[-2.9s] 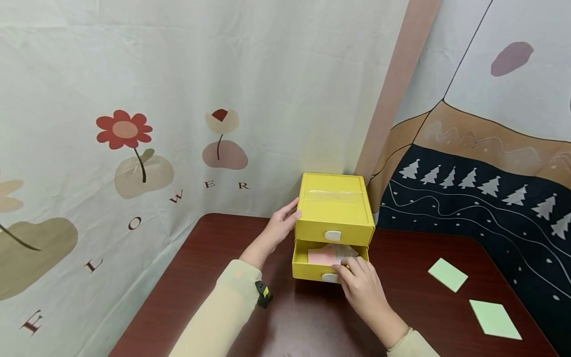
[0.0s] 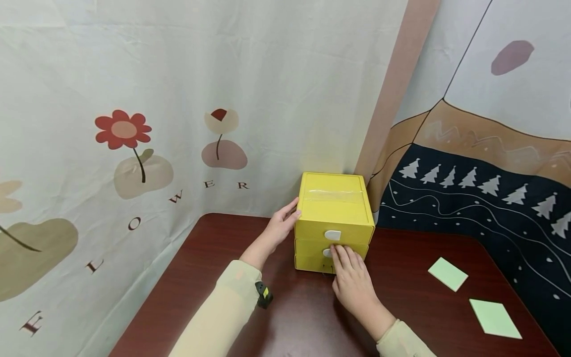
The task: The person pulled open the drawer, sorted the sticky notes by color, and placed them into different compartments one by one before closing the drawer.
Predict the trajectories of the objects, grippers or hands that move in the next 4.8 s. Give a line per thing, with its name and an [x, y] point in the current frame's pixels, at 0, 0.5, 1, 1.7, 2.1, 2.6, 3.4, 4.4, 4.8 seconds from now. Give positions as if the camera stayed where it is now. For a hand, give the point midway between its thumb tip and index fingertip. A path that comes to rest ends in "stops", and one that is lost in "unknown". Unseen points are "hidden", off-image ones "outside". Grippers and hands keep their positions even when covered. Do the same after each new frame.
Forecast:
yellow drawer with black loop pull: [327, 267] [327, 267] [327, 267] [328, 266] [328, 267] [328, 271] [328, 276] [328, 283] [328, 286]
right hand: [328, 260] [321, 275] [318, 276] [324, 280] [325, 282] [325, 291] [325, 294] [323, 310] [321, 316]

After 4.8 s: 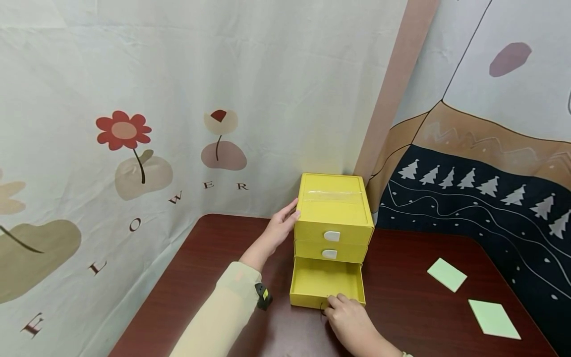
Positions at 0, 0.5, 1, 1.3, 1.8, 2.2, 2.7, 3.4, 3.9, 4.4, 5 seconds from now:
square green sticky note pad: [494, 319] [494, 319] [494, 319] [494, 319] [494, 319] [494, 319] [492, 318] [492, 318] [491, 315] [486, 309] [480, 306]
right hand: [321, 317] [321, 299] [347, 280] [365, 273] [402, 269] [441, 280] [486, 314] [493, 329] [496, 326] [497, 316] [487, 310]

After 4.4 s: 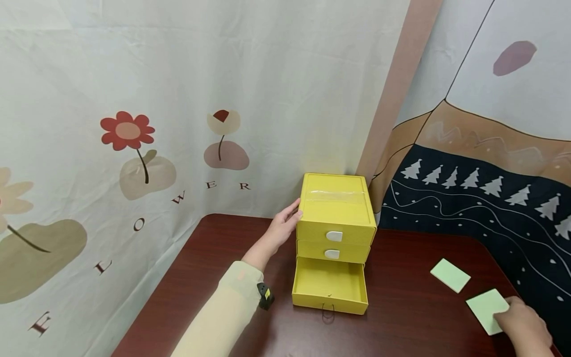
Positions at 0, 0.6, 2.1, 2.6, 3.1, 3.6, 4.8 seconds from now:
square green sticky note pad: [490, 310] [484, 307] [420, 284] [395, 281] [379, 282] [364, 283] [346, 284]
right hand: [502, 318] [491, 311] [417, 289] [396, 291] [378, 290] [366, 292] [345, 289]

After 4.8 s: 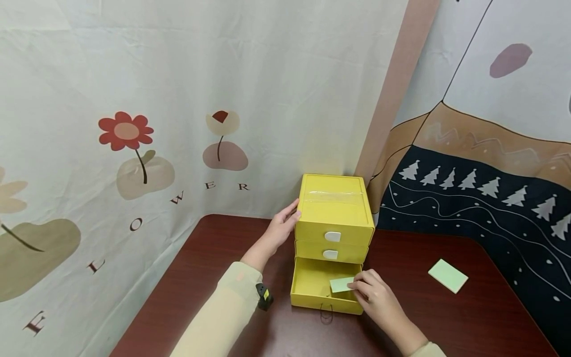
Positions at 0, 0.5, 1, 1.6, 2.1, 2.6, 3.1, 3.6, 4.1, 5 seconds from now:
right hand: [343, 289] [342, 290] [341, 290] [339, 289] [338, 289] [337, 289] [337, 286] [340, 286] [346, 286] [386, 274]

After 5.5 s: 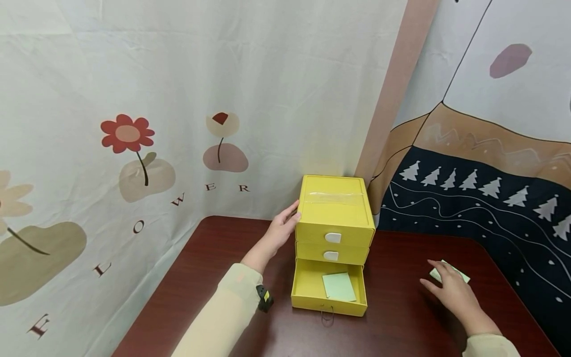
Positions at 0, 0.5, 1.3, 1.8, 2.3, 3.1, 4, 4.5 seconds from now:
small green sticky note pad with white back: [451, 274] [446, 273] [446, 274] [445, 273] [445, 277] [444, 277] [440, 276] [438, 277]
right hand: [418, 271] [436, 268] [442, 278] [443, 277] [442, 279] [443, 277] [444, 271] [440, 274]

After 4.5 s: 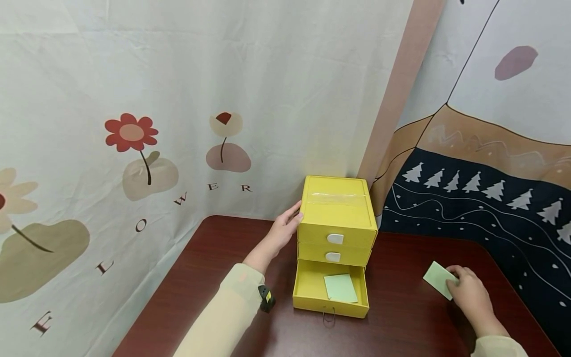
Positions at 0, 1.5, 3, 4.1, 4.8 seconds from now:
small green sticky note pad with white back: [441, 280] [417, 275] [390, 286] [360, 291] [353, 293]
right hand: [442, 276] [414, 280] [389, 296] [359, 299] [351, 301]

